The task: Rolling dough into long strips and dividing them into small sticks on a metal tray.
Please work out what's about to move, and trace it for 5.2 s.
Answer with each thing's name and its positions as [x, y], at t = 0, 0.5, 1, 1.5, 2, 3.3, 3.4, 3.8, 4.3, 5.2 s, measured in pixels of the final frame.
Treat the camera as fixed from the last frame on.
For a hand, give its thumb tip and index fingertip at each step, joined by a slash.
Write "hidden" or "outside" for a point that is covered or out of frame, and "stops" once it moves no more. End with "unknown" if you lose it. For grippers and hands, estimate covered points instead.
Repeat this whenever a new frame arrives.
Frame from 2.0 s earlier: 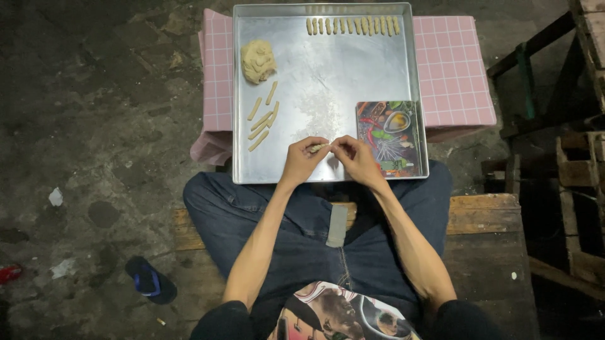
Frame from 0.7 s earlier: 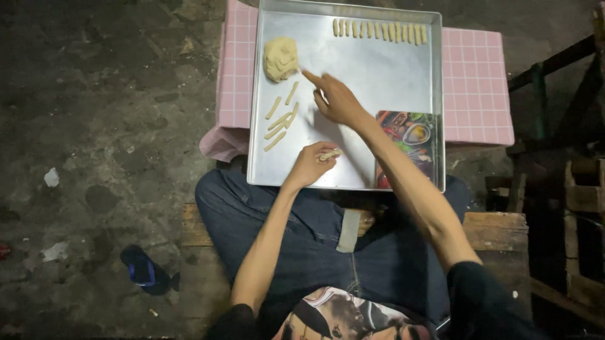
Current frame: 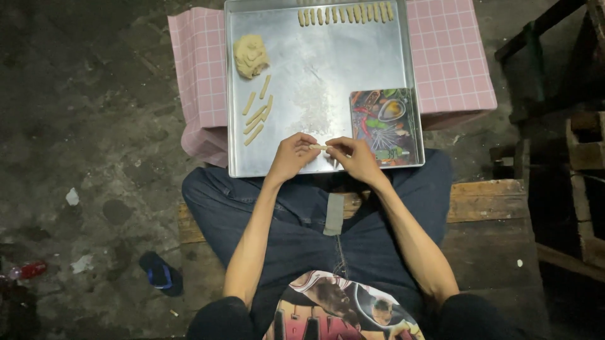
short twisted dough stick: [319, 147] [321, 140] [299, 66] [291, 25] [292, 29] [297, 22] stops
left hand: [319, 150]/[315, 141] [324, 137]/[318, 128] [301, 61]/[298, 52] [288, 25]/[291, 22] [286, 20]/[289, 24] [342, 111]/[342, 107] [346, 132]/[346, 127] [348, 132]/[344, 134] [169, 113]/[174, 112] [240, 89]/[234, 90]
right hand: [328, 152]/[324, 142] [324, 152]/[325, 143] [394, 125]/[388, 125] [394, 124]/[387, 124] [390, 127]/[385, 127] [393, 123]/[388, 125] [393, 124]/[389, 126] [395, 124]/[391, 127] [391, 126]/[388, 128] [390, 166]/[388, 164]

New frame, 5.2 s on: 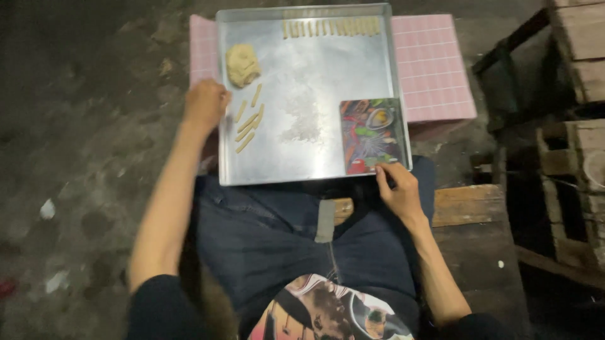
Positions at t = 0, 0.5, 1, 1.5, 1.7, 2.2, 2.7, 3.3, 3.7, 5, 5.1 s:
pale yellow dough strip: [256, 95] [256, 95] [256, 95] [390, 141] [390, 140] [391, 142] [389, 141] [342, 137] [305, 133] [306, 141] [301, 141]
left hand: [229, 95]/[224, 96] [268, 91]/[263, 90] [357, 119]/[352, 115] [237, 151]/[254, 154] [233, 154]/[253, 157] [231, 157]/[250, 155] [202, 128]/[226, 128] [179, 114]/[202, 118] [222, 113]/[209, 112] [296, 142]/[295, 140] [288, 137]/[286, 131]
right hand: [377, 170]/[375, 168] [396, 173]/[395, 171] [413, 162]/[412, 161] [407, 147]/[408, 142] [403, 140]/[405, 137] [421, 156]/[426, 145] [385, 153]/[392, 143] [320, 138]/[317, 136] [288, 151]/[309, 134] [318, 140]/[314, 136] [309, 146]/[307, 136]

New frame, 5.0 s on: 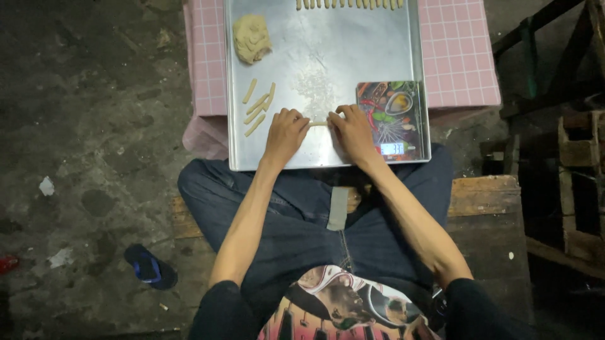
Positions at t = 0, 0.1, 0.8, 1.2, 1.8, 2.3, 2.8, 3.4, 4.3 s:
pale yellow dough strip: [319, 124] [314, 124] [307, 86] [313, 128] [316, 128] [312, 128] [305, 124] [300, 119] [314, 107]
left hand: [309, 125]/[308, 123] [301, 120]/[299, 113] [245, 88]/[231, 81] [304, 133]/[305, 124] [315, 129]/[313, 130] [311, 131]/[308, 128] [304, 127]/[300, 125] [298, 118]/[294, 122] [329, 132]/[311, 110]
right hand: [332, 123]/[328, 119] [323, 130]/[321, 119] [288, 84]/[307, 58] [325, 134]/[325, 117] [321, 130]/[321, 131] [320, 129]/[316, 128] [314, 125]/[311, 124] [307, 120]/[306, 122] [352, 120]/[344, 109]

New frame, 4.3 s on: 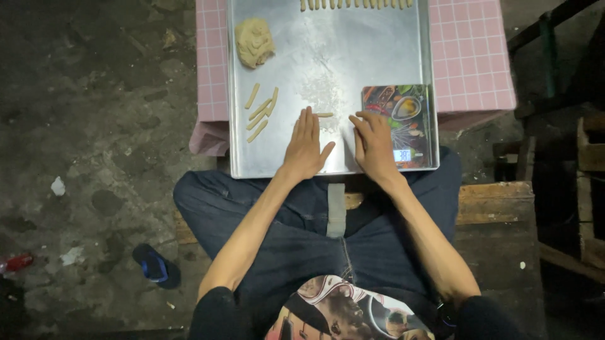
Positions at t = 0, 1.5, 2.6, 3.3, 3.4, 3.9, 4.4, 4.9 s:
pale yellow dough strip: [319, 115] [323, 103] [328, 111] [319, 98] stops
left hand: [334, 142]/[315, 118] [345, 117]/[322, 93] [355, 134]/[339, 110] [349, 100]/[334, 77] [352, 117]/[337, 92] [356, 105]/[337, 82] [350, 98]/[334, 74] [352, 106]/[340, 81]
right hand: [358, 130]/[349, 118] [390, 171]/[391, 160] [385, 177]/[385, 163] [380, 178]/[379, 164] [373, 176]/[374, 163] [378, 182]/[379, 167] [383, 186]/[383, 170] [379, 197]/[376, 182]

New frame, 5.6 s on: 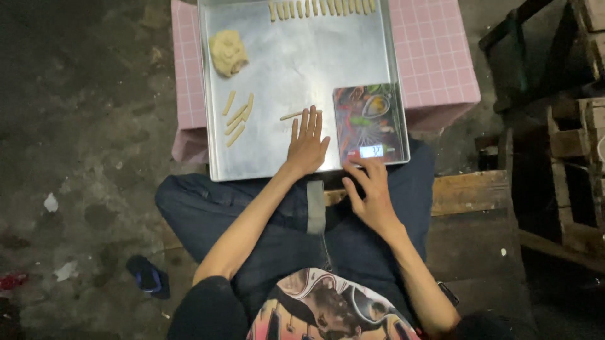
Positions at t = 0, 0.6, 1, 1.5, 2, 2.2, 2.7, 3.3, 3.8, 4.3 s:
pale yellow dough strip: [300, 114] [298, 109] [294, 87] [298, 120] [296, 105] [290, 93] [299, 121] [300, 121] [306, 120] [295, 102]
left hand: [329, 137]/[319, 114] [304, 129]/[292, 105] [300, 79]/[288, 54] [299, 147]/[287, 118] [303, 125]/[292, 101] [296, 91]/[285, 66] [299, 141]/[299, 118] [317, 119]/[315, 119] [303, 127]/[301, 114] [300, 111]/[288, 89]
right hand: [343, 179]/[341, 166] [287, 122]/[305, 105] [288, 75]/[309, 53] [288, 149]/[306, 126] [286, 126]/[300, 105] [279, 90]/[296, 70] [311, 146]/[317, 127] [320, 120]/[321, 122] [319, 128]/[318, 113] [284, 108]/[303, 86]

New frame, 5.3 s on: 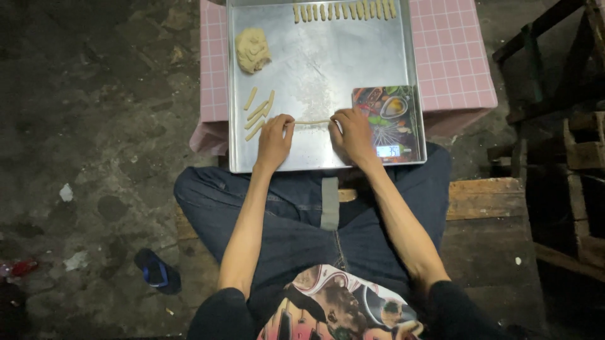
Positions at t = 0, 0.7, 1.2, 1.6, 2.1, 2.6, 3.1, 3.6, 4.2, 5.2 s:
pale yellow dough strip: [312, 123] [326, 131] [329, 135] [328, 134] [330, 129] [333, 128] [325, 127] [328, 127] [326, 130] [330, 127]
left hand: [292, 125]/[294, 124] [320, 119]/[319, 114] [329, 126]/[328, 120] [330, 129]/[329, 124] [331, 139]/[329, 123] [336, 130]/[337, 125] [328, 128]/[324, 120] stops
right hand: [330, 123]/[331, 121] [334, 126]/[336, 118] [334, 126]/[335, 122] [334, 126]/[330, 122] [338, 123]/[337, 121] [343, 124]/[340, 123] [337, 130]/[334, 126] stops

